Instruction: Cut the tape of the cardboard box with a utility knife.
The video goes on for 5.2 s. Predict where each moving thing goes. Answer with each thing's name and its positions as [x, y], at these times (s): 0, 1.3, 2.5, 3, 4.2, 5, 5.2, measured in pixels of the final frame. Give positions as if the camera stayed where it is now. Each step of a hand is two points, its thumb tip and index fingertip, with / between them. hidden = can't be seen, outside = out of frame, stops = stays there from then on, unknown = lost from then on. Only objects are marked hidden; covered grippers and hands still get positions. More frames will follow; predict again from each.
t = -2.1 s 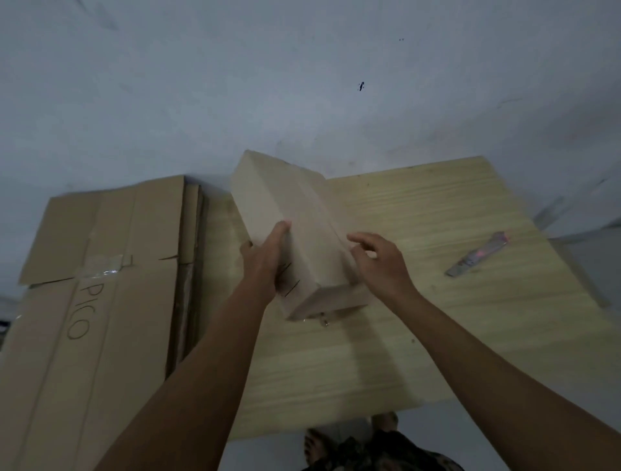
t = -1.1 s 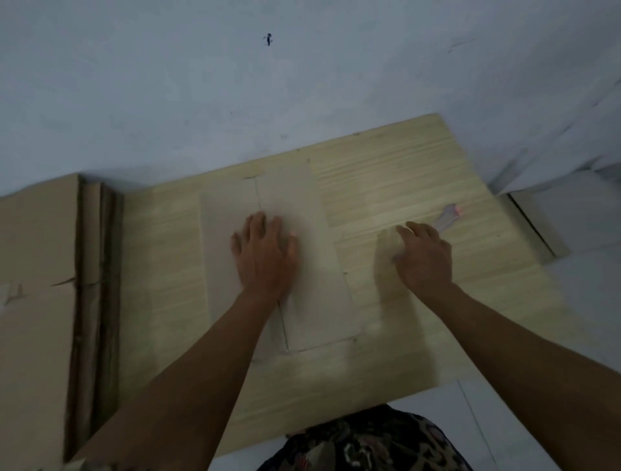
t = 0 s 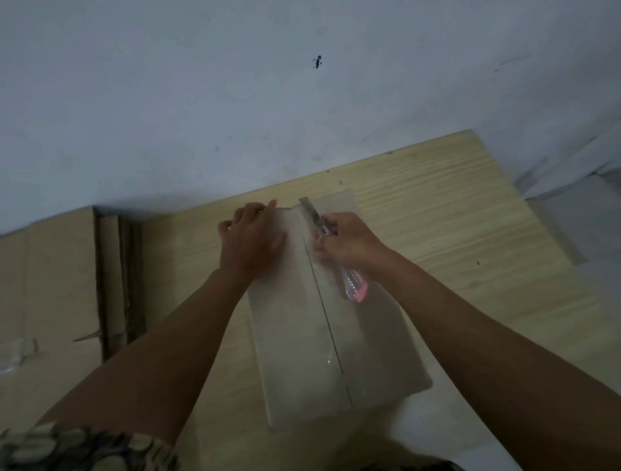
brown cardboard box with yellow printed interior: [328, 306] [321, 302] [323, 312] [320, 311] [326, 324] [322, 333] [319, 334]
pink and clear utility knife: [335, 251] [300, 263] [326, 305] [344, 384] outside outside outside
left hand: [281, 232]/[272, 208] [278, 227]/[273, 217] [297, 292]/[288, 260] [296, 294]/[286, 270] [346, 426]/[311, 330] [321, 443]/[307, 356] [318, 440]/[306, 366]
right hand: [318, 242]/[319, 245] [302, 244]/[310, 240] [315, 277]/[325, 270] [341, 346]/[346, 335] [389, 438]/[384, 422] [390, 447]/[378, 435] [405, 462]/outside

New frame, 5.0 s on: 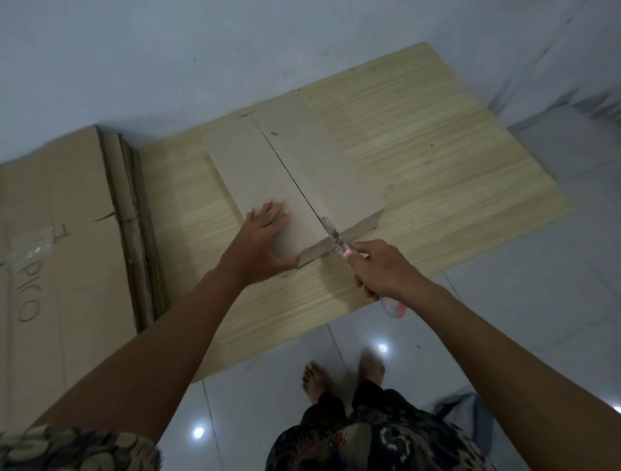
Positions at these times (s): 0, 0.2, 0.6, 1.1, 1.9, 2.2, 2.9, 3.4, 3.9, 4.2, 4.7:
pink and clear utility knife: [361, 266] [358, 263] [363, 298] [352, 295] [347, 294] [351, 294] [346, 282] [362, 269] [375, 254] [376, 248] [374, 247]
left hand: [298, 258]/[286, 211] [297, 259]/[286, 219] [299, 258]/[286, 219] [300, 258]/[286, 216] [300, 257]/[286, 216] [299, 257]/[288, 213] [297, 252]/[288, 218] [299, 253]/[290, 220] [323, 239]/[307, 205] [320, 236]/[306, 204] [317, 239]/[304, 205]
right hand: [350, 248]/[343, 251] [359, 250]/[350, 268] [353, 301]/[362, 296] [337, 300]/[347, 293] [337, 302]/[341, 292] [334, 288]/[338, 293] [330, 252]/[331, 273] [348, 248]/[350, 269] [358, 235]/[358, 250] stops

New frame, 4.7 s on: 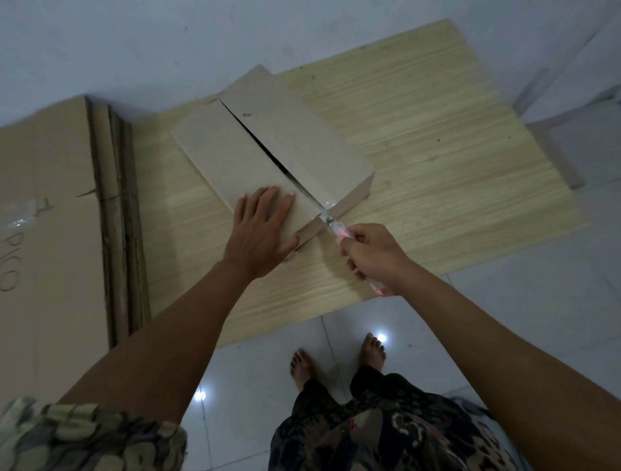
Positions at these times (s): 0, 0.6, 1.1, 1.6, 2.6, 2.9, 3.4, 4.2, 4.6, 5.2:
brown cardboard box with yellow printed interior: [273, 158] [272, 156] [284, 155] [287, 154] [266, 162] [256, 169] [260, 154] [260, 147] [255, 151] [255, 152]
pink and clear utility knife: [353, 249] [354, 245] [371, 238] [387, 223] [322, 131] [340, 104] [390, 92] [387, 83] [380, 92] [377, 107]
left hand: [296, 234]/[287, 197] [303, 170]/[294, 181] [330, 174]/[321, 188] [327, 172]/[320, 185] [279, 176]/[268, 143] [296, 121]/[274, 118] [320, 97]/[311, 95] [327, 86]/[326, 94] [330, 95]/[326, 103] [333, 96]/[333, 98]
right hand: [339, 235]/[337, 247] [342, 234]/[342, 247] [357, 223]/[358, 241] [370, 202]/[370, 222] [310, 141]/[320, 164] [329, 110]/[325, 115] [372, 106]/[365, 113] [369, 101]/[359, 111] [356, 112]/[358, 127] [355, 127]/[360, 142]

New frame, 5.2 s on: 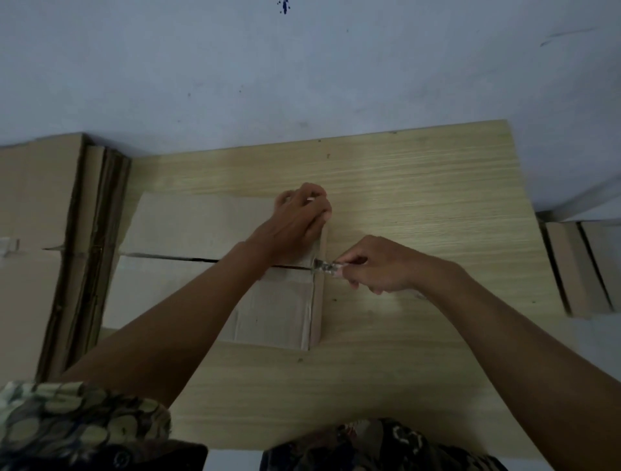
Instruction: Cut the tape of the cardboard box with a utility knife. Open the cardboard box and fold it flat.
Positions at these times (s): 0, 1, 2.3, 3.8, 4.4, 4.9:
brown cardboard box with yellow printed interior: [217, 266] [216, 274] [216, 286] [183, 308] [194, 280] [223, 255]
pink and clear utility knife: [355, 274] [350, 292] [382, 306] [369, 321] stops
left hand: [325, 214]/[327, 213] [293, 275]/[284, 275] [294, 284]/[280, 286] [165, 336]/[106, 306] [146, 310]/[104, 295] [156, 273]/[168, 284]
right hand: [336, 265]/[340, 280] [329, 278]/[342, 289] [370, 304]/[367, 279] [281, 285]/[332, 260] [270, 255]/[287, 252] [295, 233]/[302, 255]

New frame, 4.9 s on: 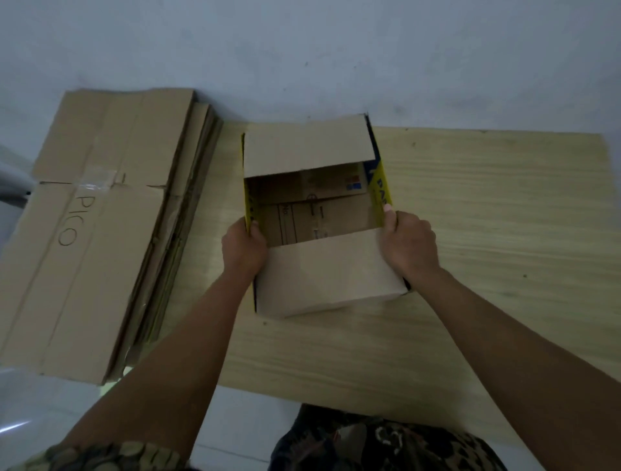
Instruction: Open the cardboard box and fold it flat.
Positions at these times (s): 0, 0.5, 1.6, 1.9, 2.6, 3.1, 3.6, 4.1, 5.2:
brown cardboard box with yellow printed interior: [315, 216] [298, 220] [280, 243] [287, 238] [303, 238] [305, 250] [299, 249] [301, 243] [274, 252]
left hand: [251, 223]/[258, 235] [238, 222]/[246, 230] [270, 228]/[274, 209] [289, 191]/[296, 149] [280, 159]/[282, 124] [292, 168]/[291, 140] [407, 213]/[386, 214] [315, 174]/[326, 171] [231, 191]/[231, 162]
right hand: [392, 204]/[387, 229] [323, 233]/[330, 224] [286, 344]/[299, 311] [295, 335]/[307, 316] [308, 323]/[324, 323] [328, 308]/[348, 291] [390, 307]/[398, 275] [382, 201]/[351, 223] [317, 199]/[376, 210]

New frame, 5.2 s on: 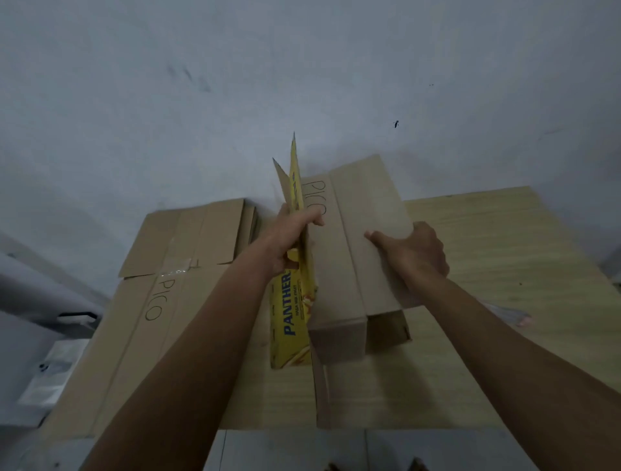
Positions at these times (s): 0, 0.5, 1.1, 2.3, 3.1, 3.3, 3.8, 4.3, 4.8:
brown cardboard box with yellow printed interior: [344, 267] [330, 277] [317, 306] [291, 295] [304, 275] [307, 271] [312, 260] [314, 271] [347, 291]
left hand: [325, 223]/[313, 215] [263, 268]/[242, 253] [352, 298]/[342, 242] [323, 304]/[316, 251] [320, 306]/[313, 261] [327, 314]/[317, 258] [337, 276]/[328, 248] [317, 265]/[302, 238] [291, 268]/[295, 264]
right hand: [367, 228]/[401, 234] [372, 247]/[409, 255] [355, 274]/[380, 277] [337, 334]/[335, 353] [356, 202]/[375, 198] [351, 176]/[335, 193] [363, 199]/[358, 194] [368, 260]/[372, 251] [393, 255]/[405, 249]

